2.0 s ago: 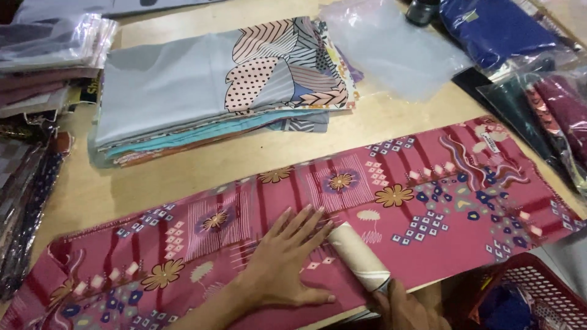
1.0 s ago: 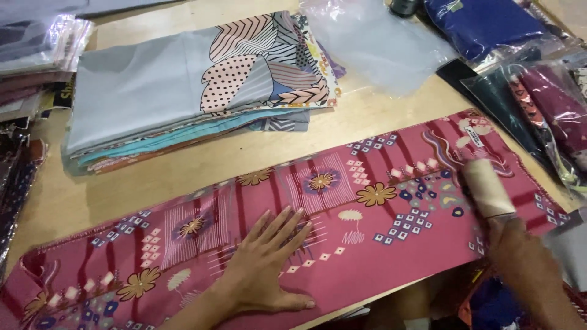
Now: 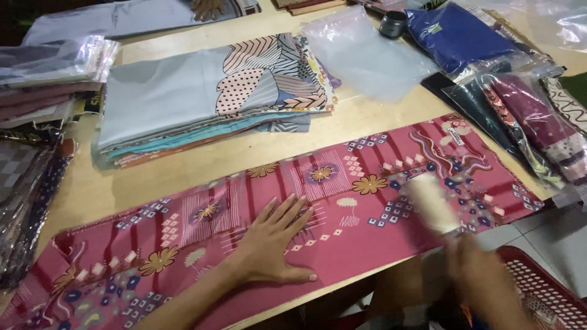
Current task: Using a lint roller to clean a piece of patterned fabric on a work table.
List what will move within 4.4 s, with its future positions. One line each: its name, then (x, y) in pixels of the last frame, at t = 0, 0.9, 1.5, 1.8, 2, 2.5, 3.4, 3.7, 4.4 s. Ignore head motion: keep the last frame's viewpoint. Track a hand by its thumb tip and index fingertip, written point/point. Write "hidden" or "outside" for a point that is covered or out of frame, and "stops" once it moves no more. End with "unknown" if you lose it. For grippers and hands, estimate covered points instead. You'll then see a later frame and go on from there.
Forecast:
lint roller: (438, 213) (362, 269) (480, 198) (533, 190) (536, 190) (357, 264) (436, 224) (474, 206) (527, 187)
left hand: (317, 280)/(315, 208) (315, 288)/(318, 208) (317, 297)/(321, 206) stops
right hand: (448, 246)/(460, 254) (383, 295)/(398, 289) (483, 225)/(504, 232) (533, 209)/(556, 225) (536, 210)/(555, 225) (374, 296)/(393, 288) (445, 250)/(458, 253) (485, 231)/(495, 237) (531, 207)/(545, 223)

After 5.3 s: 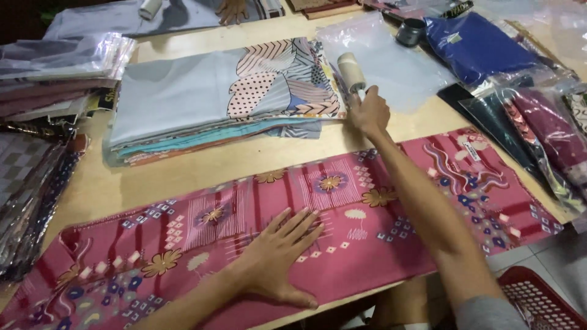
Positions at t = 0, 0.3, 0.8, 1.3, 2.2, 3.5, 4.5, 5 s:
lint roller: (354, 79) (349, 85) (320, 89) stops
pink patterned fabric: (277, 238) (277, 238) (277, 238) (277, 238) (281, 237) (360, 218) (320, 226) (297, 231)
left hand: (318, 310)/(326, 226) (320, 307)/(328, 226) (345, 260)/(333, 224) (445, 158)/(437, 141) (448, 147)/(440, 148) (547, 103)/(536, 95) (219, 239)/(227, 210) (76, 253)/(76, 229)
right hand: (354, 97)/(365, 98) (359, 104)/(373, 101) (512, 182)/(537, 182) (523, 204)/(551, 208) (534, 201)/(537, 207) outside (387, 208)/(398, 177) (363, 213)/(375, 182)

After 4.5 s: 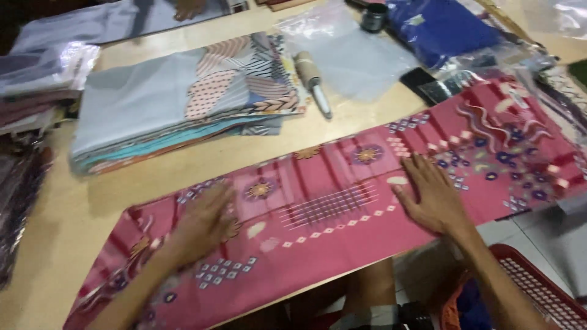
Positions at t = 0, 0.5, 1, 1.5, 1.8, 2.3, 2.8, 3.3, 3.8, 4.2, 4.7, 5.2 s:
pink patterned fabric: (328, 207) (306, 212) (306, 212) (306, 212) (306, 212) (306, 214) (307, 213) (308, 212) stops
left hand: (233, 219)/(240, 191) (91, 235)/(90, 213) (151, 232)/(142, 200) (109, 217)/(104, 196) (151, 197)/(153, 185) (163, 195)/(165, 189) (165, 194)/(160, 191) (179, 194)/(181, 184) (235, 182)/(236, 171) (238, 178)/(240, 165) (211, 185)/(206, 183) (180, 179)/(176, 179)
right hand: (393, 188)/(402, 159) (370, 193)/(380, 165) (370, 197)/(382, 169) (362, 183)/(372, 175) (297, 172)/(293, 160) (295, 163)/(297, 159) (298, 163)/(300, 160) (296, 162)/(298, 158) (294, 160)/(296, 157) (295, 160)/(297, 157) (299, 161)/(302, 157) (298, 154)/(302, 152)

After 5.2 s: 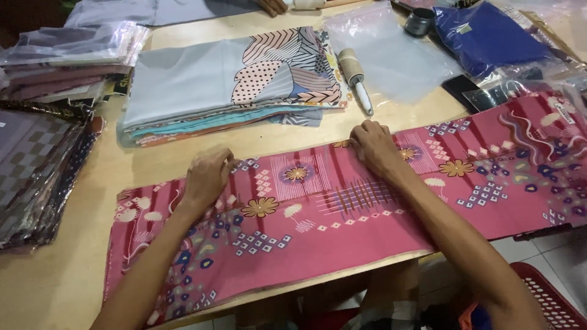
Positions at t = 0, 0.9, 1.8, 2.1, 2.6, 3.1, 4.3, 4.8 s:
lint roller: (353, 75) (353, 75) (353, 75) (353, 75) (353, 75) (353, 75) (356, 70) (344, 176)
left hand: (237, 163)/(232, 163) (142, 191)/(137, 192) (233, 223)/(225, 188) (166, 213)/(152, 185) (168, 214)/(150, 192) (182, 247)/(157, 215) (171, 245)/(143, 215) (172, 248)/(141, 219)
right hand: (350, 143)/(355, 140) (346, 166)/(348, 138) (347, 167)/(348, 138) (347, 167)/(347, 138) (350, 163)/(346, 137) (400, 177)/(401, 149) (354, 84)/(366, 87) (371, 211)/(368, 198)

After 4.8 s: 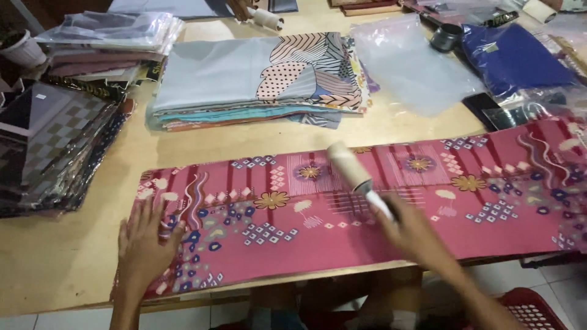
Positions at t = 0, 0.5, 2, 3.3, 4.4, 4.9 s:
lint roller: (355, 175) (341, 214) (367, 213) (256, 199) (141, 197) (131, 195)
left hand: (185, 225)/(160, 195) (345, 282)/(320, 250) (363, 256)/(340, 242) (256, 236)/(238, 235) (148, 227)/(131, 236) (135, 221)/(120, 229)
right hand: (377, 213)/(375, 200) (342, 258)/(343, 239) (427, 195)/(430, 173) (421, 195)/(424, 172) (423, 198)/(427, 172) (424, 193)/(428, 169)

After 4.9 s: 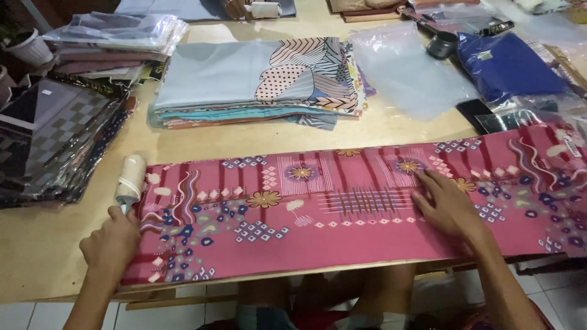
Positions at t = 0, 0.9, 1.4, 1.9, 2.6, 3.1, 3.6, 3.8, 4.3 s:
lint roller: (129, 187) (314, 200) (299, 202) (209, 182) (130, 186) (117, 188) (254, 229) (248, 232) (204, 234)
left hand: (132, 212)/(118, 221) (305, 233)/(297, 235) (296, 230)/(284, 239) (212, 208)/(200, 223) (136, 209)/(114, 223) (127, 214)/(115, 225) (259, 258)/(245, 262) (250, 258)/(235, 265) (204, 247)/(187, 265)
right hand: (412, 192)/(418, 169) (392, 165)/(395, 141) (394, 162)/(395, 141) (393, 161)/(394, 140) (394, 162)/(395, 141) (395, 163)/(396, 142) (393, 163)/(395, 141) stops

